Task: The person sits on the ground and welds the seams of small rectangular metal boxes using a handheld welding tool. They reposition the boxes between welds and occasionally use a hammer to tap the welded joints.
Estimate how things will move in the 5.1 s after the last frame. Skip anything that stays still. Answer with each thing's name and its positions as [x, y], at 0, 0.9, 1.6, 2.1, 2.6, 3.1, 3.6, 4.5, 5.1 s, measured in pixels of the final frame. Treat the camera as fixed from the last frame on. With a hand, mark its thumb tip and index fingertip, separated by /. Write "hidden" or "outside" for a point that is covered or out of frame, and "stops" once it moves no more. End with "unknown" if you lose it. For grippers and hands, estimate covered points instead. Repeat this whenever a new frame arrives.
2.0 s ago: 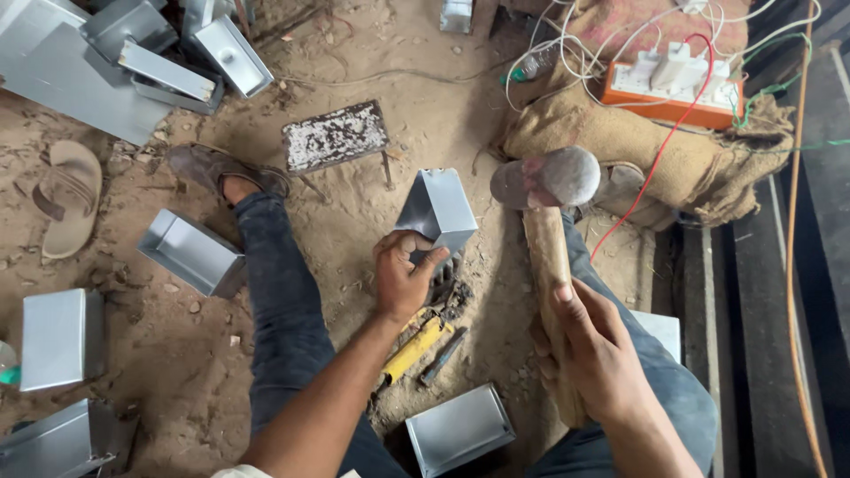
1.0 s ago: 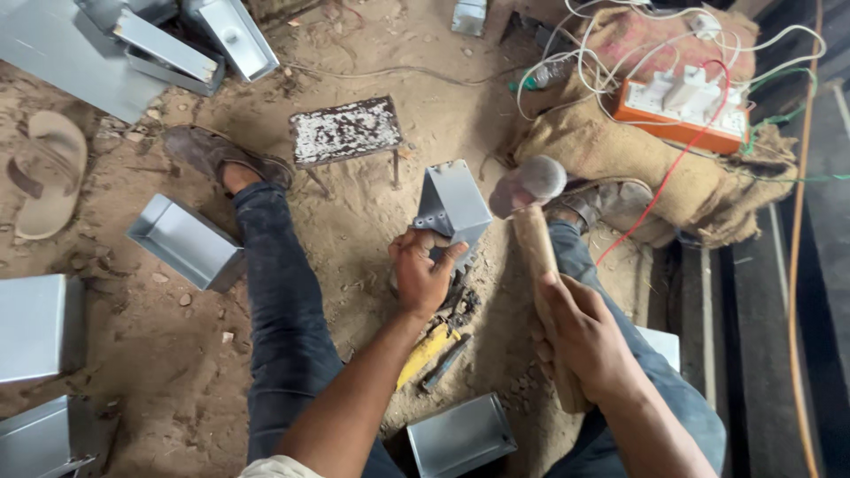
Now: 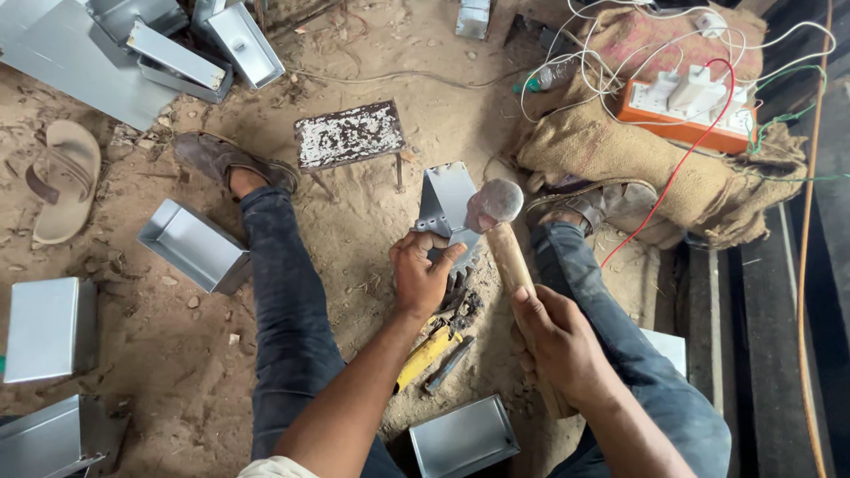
small rectangular sheet-metal box: [448, 207] [414, 257] [422, 233] [421, 220] [474, 261] [429, 277] [429, 277] [429, 265] [434, 263]
hammer with wooden handle: [519, 279] [505, 349] [503, 383] stops
yellow-tipped welding electrode holder with dark wrapped grip: hidden hidden hidden outside outside outside outside [490, 310] [484, 309]
left hand: [464, 248]/[452, 250] [438, 252]/[445, 244] [435, 225]/[431, 199] [433, 204]/[428, 195] [476, 264]/[477, 240] [509, 453]/[510, 430] outside [430, 297]/[426, 249] [429, 280]/[429, 241]
right hand: [515, 287]/[512, 321] [492, 355]/[507, 363] outside outside outside outside outside [473, 318]/[487, 309] [467, 322]/[482, 307]

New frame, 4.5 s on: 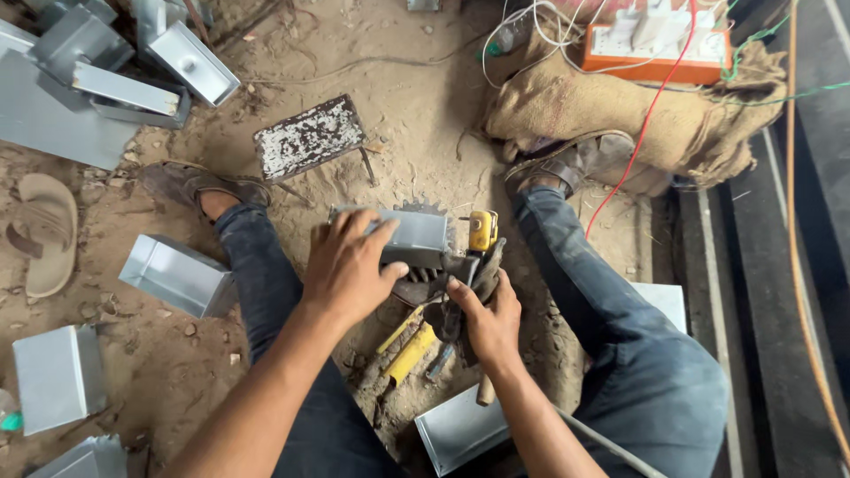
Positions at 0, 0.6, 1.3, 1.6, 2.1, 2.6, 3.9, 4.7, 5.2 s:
left hand: [404, 269]/[392, 220] [406, 252]/[399, 211] stops
right hand: [454, 283]/[470, 271] [451, 289]/[467, 270] [452, 285]/[467, 268] [454, 286]/[469, 268] [450, 287]/[468, 267] [453, 298]/[450, 305] [446, 293]/[475, 262] [451, 297]/[475, 272] [452, 295]/[468, 274]

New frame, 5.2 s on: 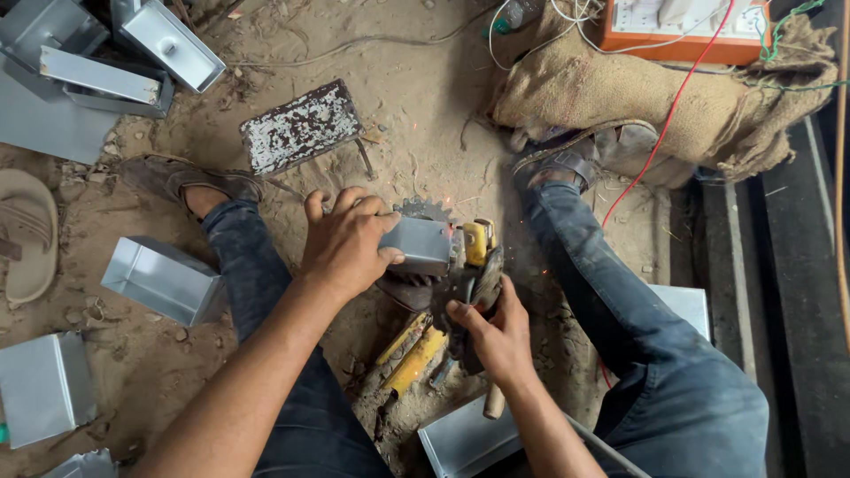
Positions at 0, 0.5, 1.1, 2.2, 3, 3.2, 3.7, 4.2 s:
left hand: [401, 260]/[396, 220] [402, 261]/[394, 221] [406, 253]/[396, 224] [386, 225]/[392, 206] [398, 255]/[391, 214] stops

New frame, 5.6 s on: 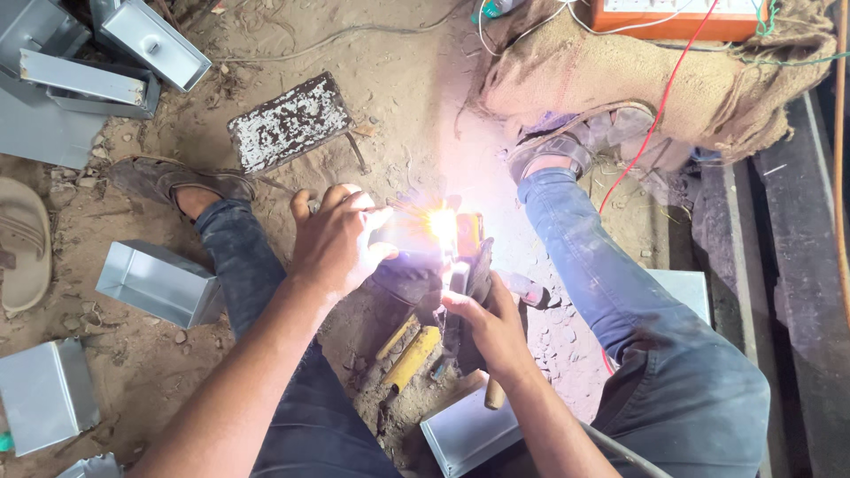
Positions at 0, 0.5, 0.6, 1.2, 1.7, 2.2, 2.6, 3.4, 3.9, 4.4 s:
yellow-tipped welding electrode holder with dark wrapped grip: [466, 276] [470, 276] [470, 276] [465, 275] [463, 278] [470, 283] [492, 277] [463, 276] stops
right hand: [450, 300]/[456, 272] [461, 296]/[452, 289] [455, 300]/[459, 277] [454, 297]/[459, 272] [451, 300]/[459, 273] [463, 295]/[451, 287] [482, 299]/[475, 280] [452, 295]/[455, 275] [465, 288]/[444, 296] [448, 294]/[447, 272]

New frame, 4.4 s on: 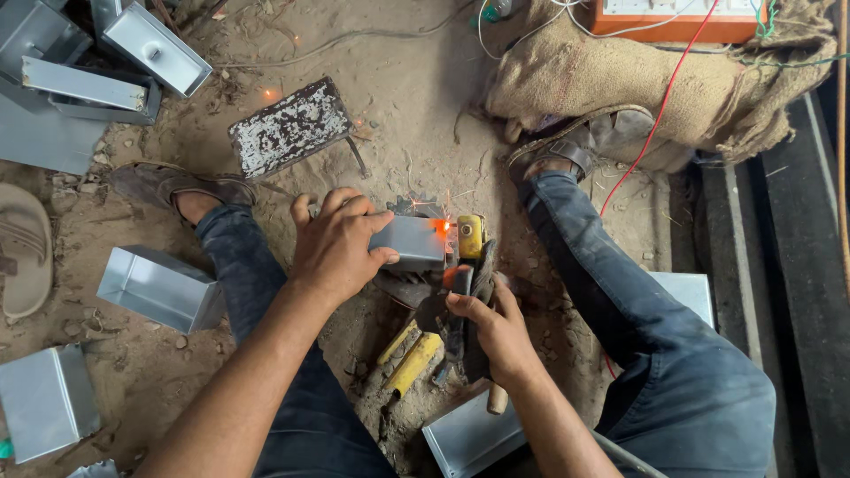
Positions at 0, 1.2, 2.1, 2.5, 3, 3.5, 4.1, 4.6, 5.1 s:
yellow-tipped welding electrode holder with dark wrapped grip: [467, 279] [476, 303] [471, 291] [470, 294] [465, 290] [489, 298] [477, 288] stops
left hand: [394, 259]/[387, 218] [396, 261]/[385, 219] [398, 256]/[390, 225] [396, 265]/[386, 226] [377, 247]/[379, 231] [395, 261]/[386, 213] [390, 258]/[383, 213] [390, 261]/[384, 210] [386, 255]/[383, 208]
right hand: [454, 299]/[453, 276] [462, 321]/[463, 291] [454, 311]/[451, 291] [454, 313]/[459, 285] [455, 317]/[457, 291] [475, 320]/[481, 291] [459, 310]/[459, 282] [458, 308]/[463, 278] [458, 306]/[459, 287]

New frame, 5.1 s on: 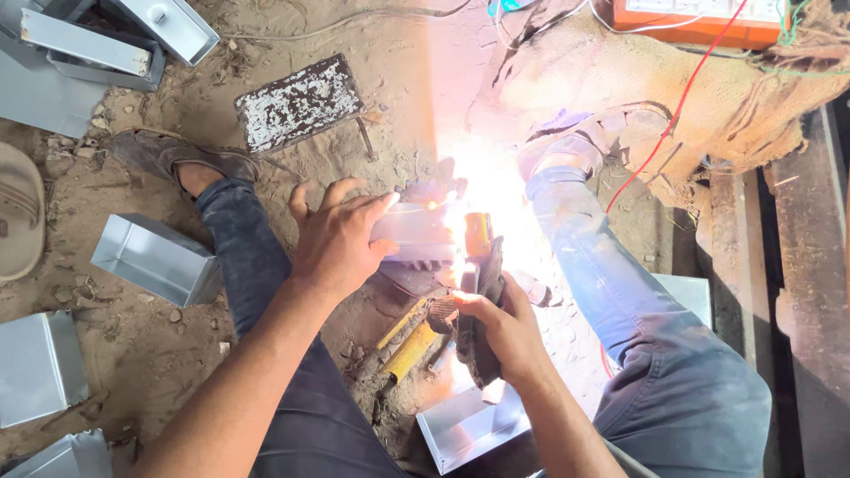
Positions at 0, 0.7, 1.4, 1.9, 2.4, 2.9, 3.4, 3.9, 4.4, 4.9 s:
yellow-tipped welding electrode holder with dark wrapped grip: [478, 279] [481, 298] [474, 278] [475, 281] [506, 281] [479, 304] [478, 298] [477, 295] [495, 290] [491, 337]
right hand: [463, 299]/[464, 280] [464, 317]/[468, 293] [457, 301]/[463, 273] [459, 302]/[462, 280] [487, 300]/[487, 281] [462, 327]/[460, 299] [463, 320]/[465, 295] [463, 321]/[463, 296] [481, 310]/[485, 279] [478, 355]/[461, 332]

